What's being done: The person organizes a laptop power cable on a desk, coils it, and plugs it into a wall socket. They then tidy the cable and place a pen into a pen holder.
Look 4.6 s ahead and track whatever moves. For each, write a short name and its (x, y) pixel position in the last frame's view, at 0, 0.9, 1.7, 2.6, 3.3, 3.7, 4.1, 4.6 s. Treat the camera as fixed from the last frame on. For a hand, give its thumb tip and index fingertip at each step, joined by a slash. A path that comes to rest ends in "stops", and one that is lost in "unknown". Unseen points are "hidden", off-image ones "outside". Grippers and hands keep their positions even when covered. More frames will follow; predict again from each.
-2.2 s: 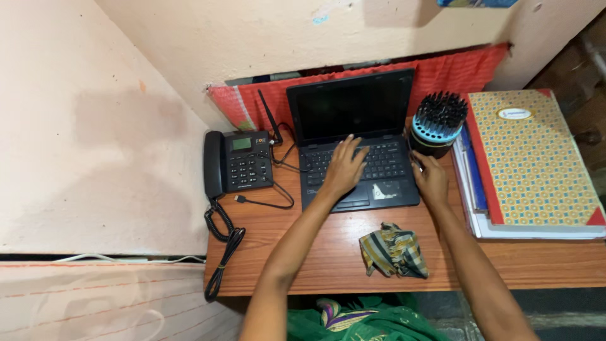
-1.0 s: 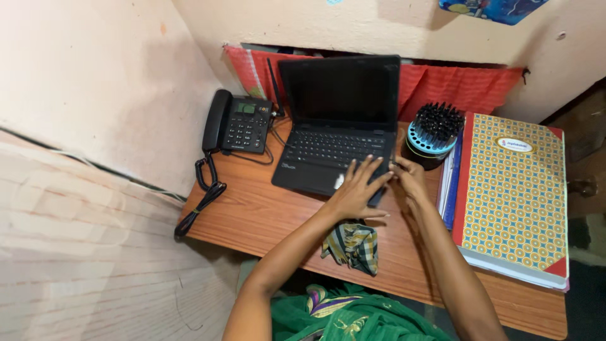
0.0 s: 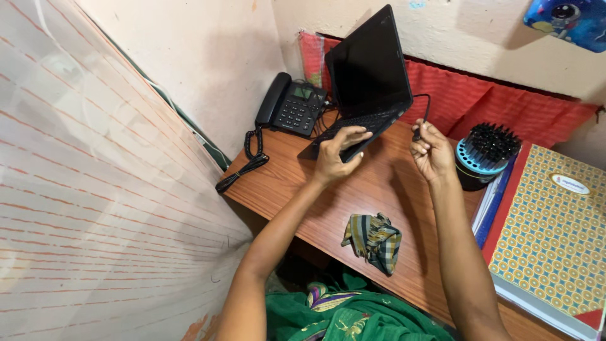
black laptop: (365, 99) (353, 91) (355, 85) (357, 80) (357, 78) (357, 80) stops
black laptop cable: (425, 112) (415, 96) (448, 74) (427, 76) (423, 70) (424, 73) stops
left hand: (360, 152)/(362, 129) (337, 144)/(338, 122) (338, 139)/(338, 117) (337, 132)/(338, 110) (339, 131)/(338, 106) (342, 133)/(343, 110) (350, 135)/(352, 115) (356, 138)/(358, 129)
right hand: (425, 125)/(420, 121) (403, 101)/(403, 107) (449, 76)/(449, 82) (410, 87)/(416, 86) (395, 93)/(400, 84) (393, 95)/(399, 86) (396, 97)/(403, 86) (402, 99)/(407, 89)

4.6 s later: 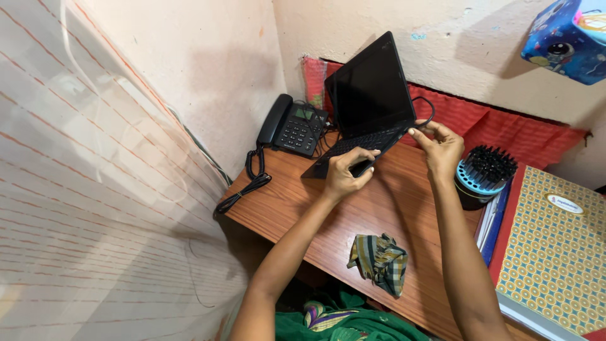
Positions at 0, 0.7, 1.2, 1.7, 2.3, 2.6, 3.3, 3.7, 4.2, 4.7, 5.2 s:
black laptop: (367, 114) (374, 122) (386, 142) (386, 148) stops
checkered cloth: (379, 262) (379, 262) (379, 262) (379, 262) (379, 262) (379, 262) (388, 267) (390, 251) (442, 323) (423, 243) (423, 243)
black laptop cable: (431, 108) (442, 121) (317, 153) stops
left hand: (370, 167)/(372, 158) (388, 177)/(390, 173) (418, 208)/(425, 206) (415, 229)/(417, 202) (359, 182)/(338, 166) (354, 180)/(339, 169) (389, 266)/(393, 234) (383, 264)/(395, 250) (426, 329)/(444, 319) (401, 275)/(404, 255) (344, 188)/(347, 181)
right hand: (412, 130)/(417, 121) (424, 141)/(433, 131) (421, 192)/(421, 186) (423, 194)/(421, 187) (424, 197)/(429, 190) (423, 197)/(431, 190) (428, 220)/(432, 210) (458, 305)/(455, 294) outside (461, 293)/(452, 283) (422, 208)/(420, 202)

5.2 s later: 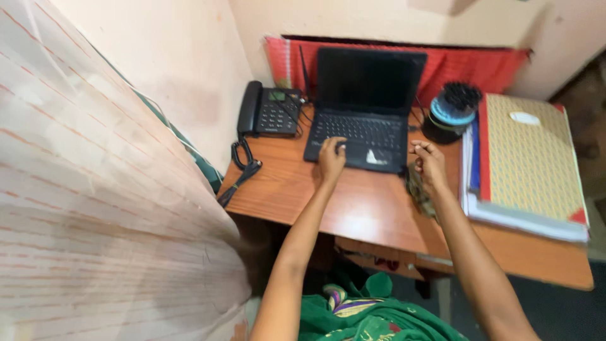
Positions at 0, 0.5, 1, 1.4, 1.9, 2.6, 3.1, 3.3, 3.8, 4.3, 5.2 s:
black laptop cable: (300, 125) (306, 126) (306, 112) (306, 110) (300, 108) (271, 56) (277, 38) (288, 42) (281, 44) (283, 71) (300, 69)
left hand: (342, 145)/(344, 138) (297, 115)/(295, 107) (304, 102)/(303, 92) (302, 101)/(302, 95) (286, 95)/(292, 88) (255, 48)/(249, 45) (260, 22)/(256, 22) (261, 23)/(257, 21) (256, 37)/(253, 31) (266, 64)/(262, 55) (284, 77)/(285, 77)
right hand: (417, 148)/(413, 143) (355, 103)/(351, 101) (332, 58)/(337, 38) (337, 48)/(339, 34) (340, 47)/(343, 36) (341, 46)/(345, 34) (314, 59)/(315, 45) (302, 50)/(306, 39) (296, 28)/(296, 22) (291, 54)/(287, 49) (314, 97)/(310, 89)

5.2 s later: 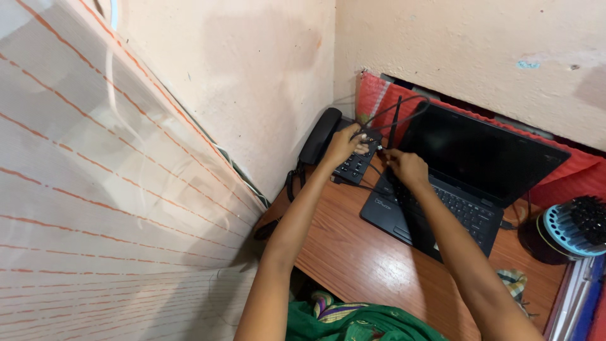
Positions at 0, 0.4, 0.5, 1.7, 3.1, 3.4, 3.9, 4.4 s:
black laptop cable: (381, 116) (380, 105) (384, 102) (393, 77) (371, 92) (379, 91) (393, 92) (412, 93)
left hand: (364, 136)/(364, 134) (365, 121)/(366, 120) (368, 118)/(369, 109) (374, 96)/(376, 92) (343, 114)/(352, 102) (351, 115)/(357, 109) (358, 120)/(368, 107) (378, 117)/(389, 107)
right hand: (389, 163)/(387, 152) (389, 160)/(388, 158) (389, 161)/(387, 155) (390, 152)/(392, 143) (432, 151)/(453, 135) (445, 136)/(450, 124) (434, 110)/(437, 108) (429, 102)/(429, 101)

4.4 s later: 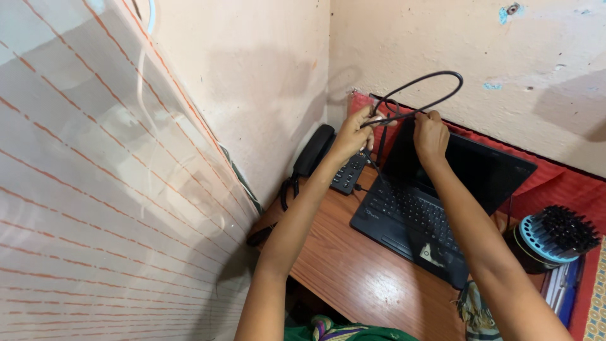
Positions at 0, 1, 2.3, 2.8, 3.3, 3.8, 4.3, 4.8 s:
black laptop cable: (402, 109) (382, 167) (323, 223) (296, 248) (268, 265) (232, 333) outside outside
left hand: (371, 129)/(381, 119) (361, 164)/(363, 171) (317, 181)/(322, 170) (266, 220)/(274, 209) (234, 237)/(242, 226) (206, 286)/(216, 274) outside/(225, 333) outside
right hand: (419, 119)/(418, 118) (406, 150)/(395, 134) (353, 226)/(352, 221) (327, 274)/(327, 268) (314, 304)/(292, 297) outside outside outside

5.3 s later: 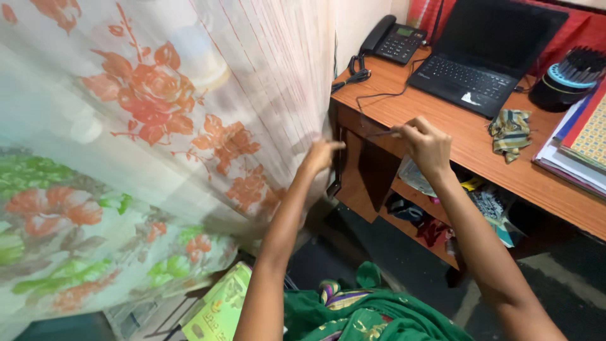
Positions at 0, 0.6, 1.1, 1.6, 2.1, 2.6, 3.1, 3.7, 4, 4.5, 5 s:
black laptop cable: (367, 128) (367, 125) (367, 132) (376, 143) (380, 145) (362, 102) (352, 109) (358, 108) (366, 103) (376, 81) (373, 68)
left hand: (326, 156)/(343, 145) (345, 159)/(358, 145) (353, 149)/(366, 129) (365, 155)/(377, 144) (387, 152)/(394, 149) (362, 106)/(368, 112) (350, 113)/(356, 117) (354, 113)/(352, 111) (365, 102)/(360, 100) (376, 84)/(374, 79) (371, 57)/(374, 57)
right hand: (395, 132)/(398, 132) (354, 151)/(341, 139) (387, 130)/(378, 119) (403, 126)/(401, 125) (405, 121)/(398, 128) (368, 139)/(364, 135) (361, 135)/(363, 129) (362, 128)/(360, 123) (370, 116)/(375, 116) (384, 76)/(380, 74) (407, 75)/(409, 59)

